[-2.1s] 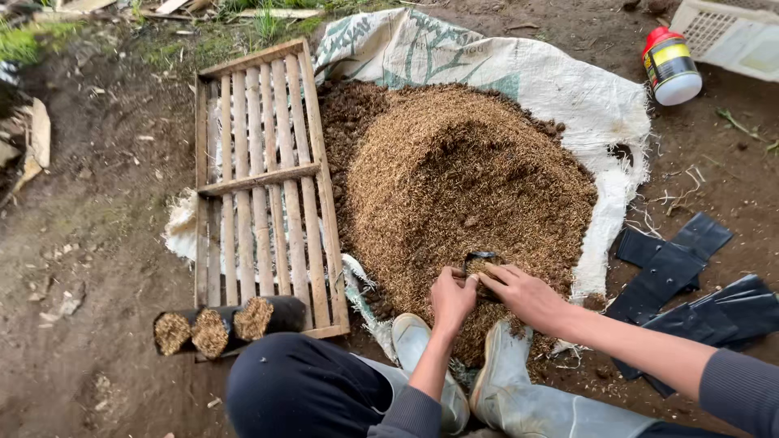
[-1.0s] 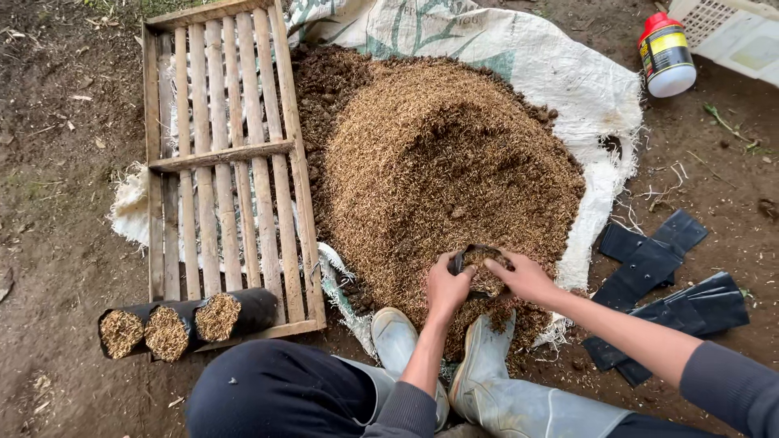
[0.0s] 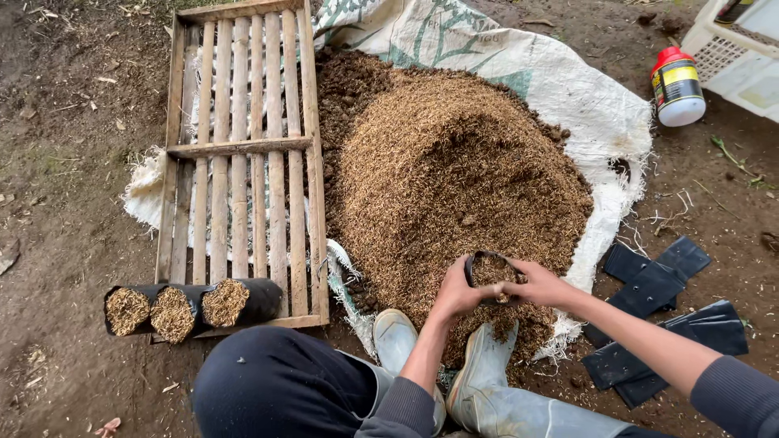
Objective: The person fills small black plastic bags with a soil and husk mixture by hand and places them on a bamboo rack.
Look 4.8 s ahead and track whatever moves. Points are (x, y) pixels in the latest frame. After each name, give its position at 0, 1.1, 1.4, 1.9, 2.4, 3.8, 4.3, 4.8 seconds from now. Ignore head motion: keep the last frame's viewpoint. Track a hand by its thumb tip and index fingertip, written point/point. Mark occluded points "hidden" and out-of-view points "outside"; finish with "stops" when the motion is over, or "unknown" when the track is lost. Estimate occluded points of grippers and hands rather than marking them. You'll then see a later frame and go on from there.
left hand: (505, 293)/(477, 259) (495, 303)/(462, 265) (483, 293)/(473, 306) (477, 276)/(469, 287) (486, 274)/(474, 293) (476, 280)/(477, 290) (488, 281)/(456, 273) (482, 284)/(464, 279)
right hand: (491, 290)/(500, 260) (498, 295)/(505, 261) (503, 288)/(517, 304) (499, 269)/(512, 279) (502, 211)/(510, 183) (497, 286)/(491, 271) (487, 284)/(509, 261) (490, 279)/(509, 264)

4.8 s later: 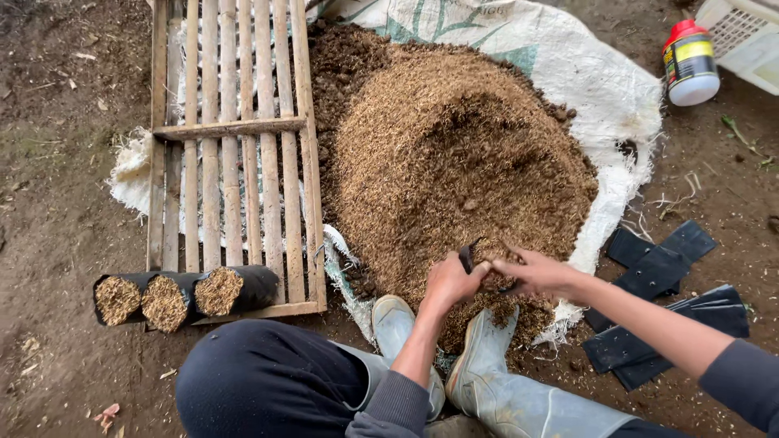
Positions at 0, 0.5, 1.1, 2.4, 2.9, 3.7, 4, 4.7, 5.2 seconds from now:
black plastic bag filled with soil mix: (493, 265) (490, 267) (489, 266) (494, 259) (382, 241) (276, 283) (276, 283) (282, 281) (283, 282)
left hand: (485, 272)/(466, 266) (487, 282)/(458, 263) (478, 261)/(469, 267) (454, 251)/(468, 255) (273, 343)/(242, 326) (307, 312)/(268, 299) (301, 306)/(269, 299) (310, 288)/(276, 293) (316, 290)/(275, 294)
right hand: (493, 267)/(512, 251) (493, 284)/(509, 250) (478, 253)/(495, 242) (480, 294)/(497, 243) (384, 278)/(385, 215) (309, 296)/(286, 258) (308, 300)/(287, 261) (323, 287)/(292, 258) (321, 293)/(302, 259)

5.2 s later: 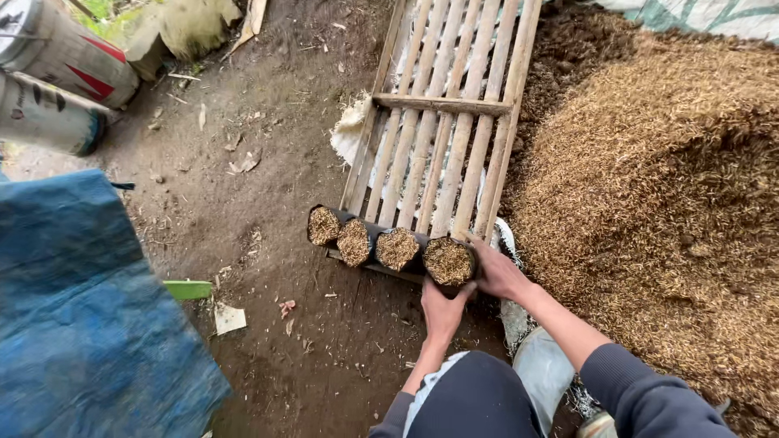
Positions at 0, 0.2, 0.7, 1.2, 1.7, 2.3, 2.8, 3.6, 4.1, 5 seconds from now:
black plastic planting bag: hidden hidden hidden outside outside outside (667, 265) (700, 281) (749, 272) (665, 305)
left hand: (480, 281)/(436, 269) (472, 281)/(439, 274) (440, 332)/(443, 322) (623, 293)/(616, 265) (644, 298)/(652, 264) outside (649, 251)/(648, 243) (659, 254)/(667, 252) (725, 297)/(718, 266) (654, 298)/(630, 284)
right hand: (475, 284)/(467, 246) (474, 284)/(464, 244) (566, 280)/(541, 255) outside outside outside (653, 290)/(687, 262) (746, 276)/(730, 259) (737, 302)/(758, 255) (703, 223)/(699, 188)

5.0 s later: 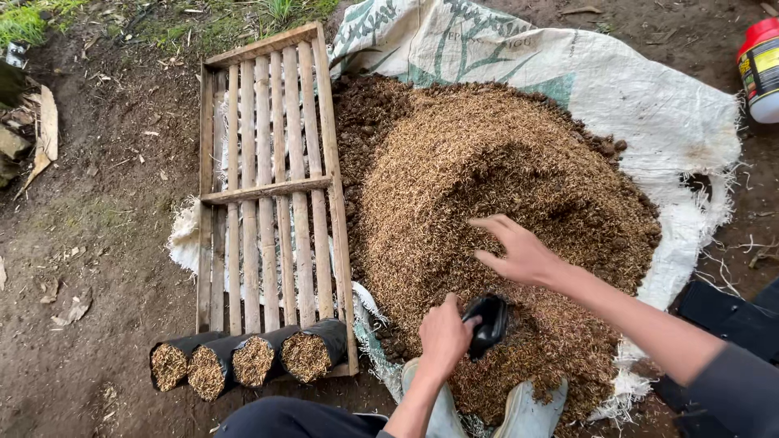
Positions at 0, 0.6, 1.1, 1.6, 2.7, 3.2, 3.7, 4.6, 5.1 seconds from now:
black plastic planting bag: (486, 324) (477, 307) (482, 310) (493, 299) (484, 303) (479, 307) (487, 306) (495, 321) (501, 316)
left hand: (478, 319)/(459, 313) (463, 297)/(457, 304) (468, 310)/(469, 305) (469, 313)/(465, 312) (470, 302)/(464, 308) (474, 305)/(467, 312) (473, 309)/(469, 313) (474, 322)/(466, 311) (478, 313)/(476, 315)
right hand: (475, 254)/(467, 223) (500, 266)/(501, 258) (492, 289)/(481, 285) (510, 304)/(509, 292) (523, 317)/(515, 290) (486, 295)/(485, 295) (498, 313)/(502, 292) (482, 329)/(499, 287) (484, 282)/(482, 259)

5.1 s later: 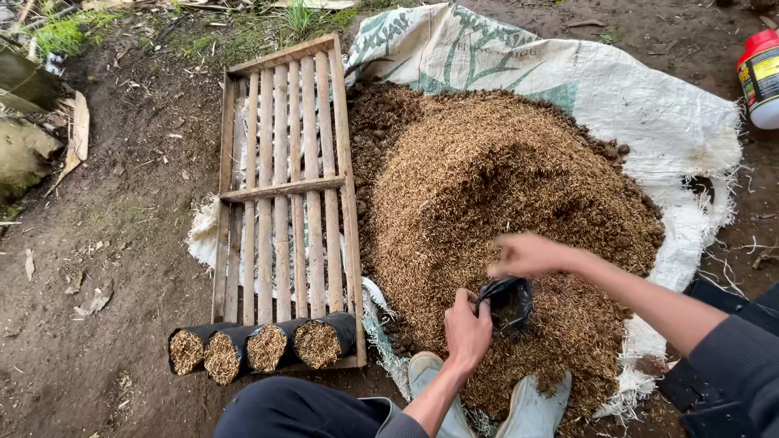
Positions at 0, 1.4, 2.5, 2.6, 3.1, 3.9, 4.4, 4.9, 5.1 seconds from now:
black plastic planting bag: (505, 304) (506, 314) (524, 312) (524, 310) (533, 303) (529, 288) (538, 285) (516, 298) (519, 299)
left hand: (483, 303)/(482, 305) (494, 311)/(494, 309) (517, 335)/(514, 337) (515, 339)/(512, 340) (521, 342)/(513, 339) (508, 307)/(492, 295) (510, 333)/(492, 296) (534, 338)/(504, 313) (514, 329)/(511, 337)
right hand: (490, 273)/(487, 252) (521, 305)/(517, 301) (539, 354)/(535, 345) (539, 355)/(537, 349) (545, 343)/(540, 336) (526, 294)/(524, 305) (542, 286)/(551, 301) (528, 309)/(522, 302) (535, 323)/(531, 327)

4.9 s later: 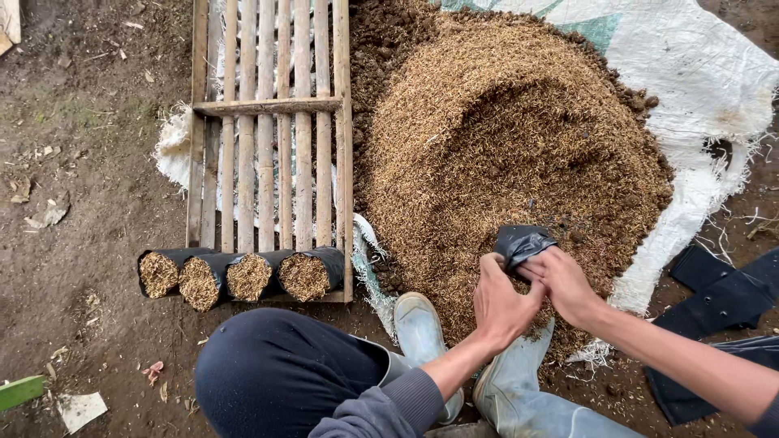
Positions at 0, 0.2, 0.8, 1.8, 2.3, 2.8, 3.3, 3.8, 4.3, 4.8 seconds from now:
black plastic planting bag: (522, 248) (521, 250) (518, 248) (514, 250) (511, 250) (505, 250) (510, 252) (505, 257) (504, 253) (519, 253)
left hand: (535, 289)/(506, 263) (513, 279)/(507, 286) (508, 278)/(505, 284) (509, 290)/(509, 299) (514, 266)/(494, 266) (496, 284)/(496, 290) (503, 267)/(488, 270) (493, 273)/(490, 278) (500, 272)/(497, 282) (494, 265)/(490, 252)
right hand: (532, 260)/(526, 253) (533, 274)/(527, 279) (533, 279)/(530, 283) (517, 270)/(517, 278) (525, 258)/(532, 253) (525, 246)/(522, 229) (519, 276)/(535, 250) (519, 282)/(528, 258) (502, 272)/(520, 235) (537, 250)/(533, 236)

